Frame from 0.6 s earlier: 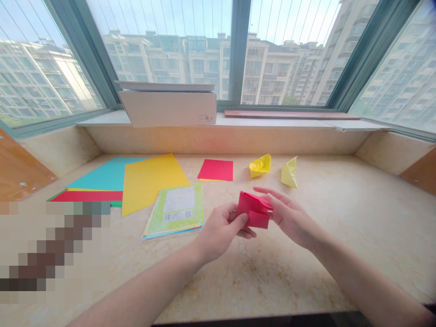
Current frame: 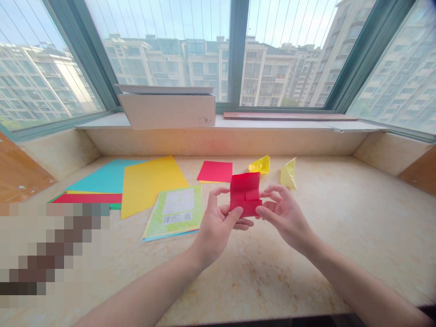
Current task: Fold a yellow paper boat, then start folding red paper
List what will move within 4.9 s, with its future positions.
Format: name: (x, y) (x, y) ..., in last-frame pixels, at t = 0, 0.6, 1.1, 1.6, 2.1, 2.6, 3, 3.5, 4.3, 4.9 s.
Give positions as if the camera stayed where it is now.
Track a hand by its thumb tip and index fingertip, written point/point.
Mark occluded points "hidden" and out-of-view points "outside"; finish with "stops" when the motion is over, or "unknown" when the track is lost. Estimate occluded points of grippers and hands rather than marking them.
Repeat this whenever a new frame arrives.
folded red paper: (245, 194) (244, 192) (247, 191) (244, 191) (247, 193) (249, 199) (250, 205) (248, 196) (246, 199) (251, 193)
left hand: (246, 206)/(230, 193) (249, 210)/(250, 213) (248, 207)/(235, 196) (249, 210)/(245, 211) (248, 210)/(248, 214) (248, 209)/(234, 188) (249, 210)/(253, 215) (247, 207)/(251, 217) (245, 204)/(250, 218) (242, 205)/(232, 201)
right hand: (257, 208)/(264, 194) (256, 207)/(254, 217) (255, 208)/(253, 207) (255, 211)/(253, 214) (253, 211)/(260, 197) (254, 210)/(249, 205) (256, 208)/(249, 207) (252, 209)/(249, 215) (249, 214)/(245, 216) (252, 207)/(247, 207)

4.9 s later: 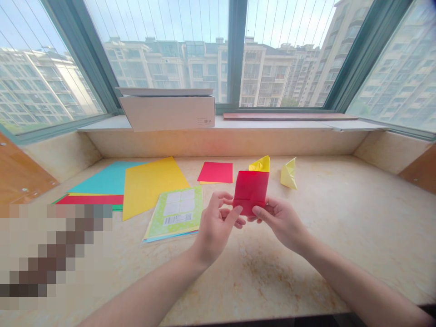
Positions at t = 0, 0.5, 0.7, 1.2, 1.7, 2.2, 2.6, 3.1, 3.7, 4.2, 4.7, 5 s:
folded red paper: (251, 193) (253, 194) (253, 194) (251, 194) (251, 197) (253, 201) (252, 201) (251, 222) (252, 232) (251, 225) (246, 219) (247, 219)
left hand: (242, 205)/(232, 201) (241, 205)/(236, 208) (241, 206)/(240, 205) (240, 205)/(241, 205) (239, 204)/(240, 206) (242, 204)/(236, 198) (243, 205)/(240, 205) (251, 214)/(250, 216) (241, 208)/(253, 230) (245, 212)/(245, 215) stops
right hand: (252, 207)/(247, 207) (251, 208)/(244, 212) (249, 210)/(244, 213) (251, 210)/(244, 213) (250, 211)/(240, 213) (252, 209)/(244, 215) (250, 210)/(242, 211) (249, 218)/(239, 207) (256, 224)/(244, 222) (262, 222)/(252, 200) (250, 211)/(243, 212) (252, 209)/(243, 218)

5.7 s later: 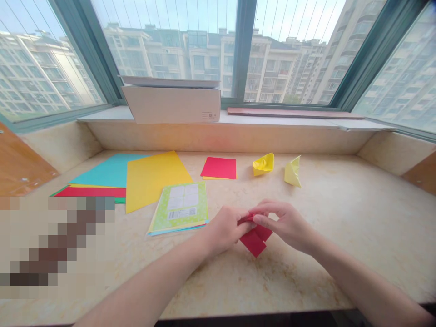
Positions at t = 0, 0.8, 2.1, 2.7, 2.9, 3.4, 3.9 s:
folded red paper: (255, 235) (257, 226) (254, 215) (259, 217) (260, 218) (260, 230) (259, 232)
left hand: (255, 223)/(257, 232) (254, 216)/(253, 228) (253, 211)/(253, 216) (253, 212)/(259, 220) (250, 211)/(256, 220) (258, 223)/(258, 236) (258, 222)/(256, 236)
right hand: (254, 217)/(248, 216) (258, 207)/(260, 227) (254, 215)/(253, 213) (265, 213)/(266, 219) (265, 216)/(264, 217) (264, 225)/(264, 233) (263, 228)/(263, 233)

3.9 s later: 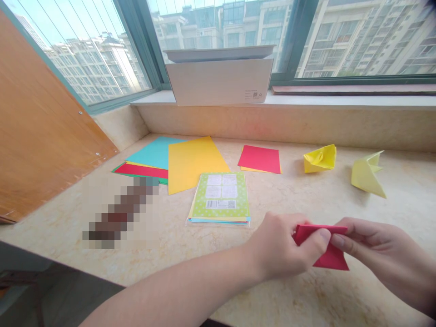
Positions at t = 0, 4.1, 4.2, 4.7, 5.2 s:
folded red paper: (322, 246) (326, 206) (326, 206) (323, 209) (322, 229)
right hand: (327, 241)/(323, 247) (342, 205)/(335, 206) (342, 206)/(333, 205) (336, 209)/(329, 209) (334, 232)/(319, 218)

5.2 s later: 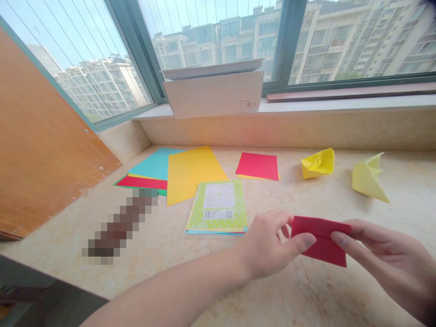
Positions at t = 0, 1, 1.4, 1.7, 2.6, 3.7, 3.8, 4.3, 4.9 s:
folded red paper: (321, 240) (313, 230) (316, 234) (318, 232) (306, 229) (306, 247) (308, 247) (315, 242) (313, 244)
left hand: (318, 244)/(306, 227) (304, 229)/(311, 230) (321, 241)/(317, 236) (325, 248)/(315, 230) (299, 218)/(283, 196) (315, 243)/(302, 240) (315, 243)/(302, 240) (321, 252)/(316, 244) (322, 248)/(309, 238)
right hand: (335, 243)/(319, 227) (333, 233)/(326, 216) (327, 242)/(313, 221) (333, 231)/(317, 217) (320, 242)/(310, 229) (320, 237)/(314, 231) (319, 236)/(314, 231) (327, 232)/(330, 219) (326, 236)/(328, 231)

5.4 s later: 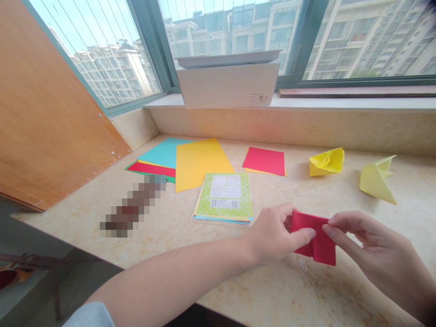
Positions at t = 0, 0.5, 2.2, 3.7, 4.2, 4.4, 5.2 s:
folded red paper: (313, 236) (313, 233) (323, 232) (329, 220) (326, 220) (327, 220) (325, 223)
left hand: (319, 237)/(306, 231) (316, 231)/(308, 205) (319, 231)/(311, 232) (298, 226)/(307, 218) (301, 228)/(314, 220) (300, 227)/(313, 219) (303, 231)/(313, 220)

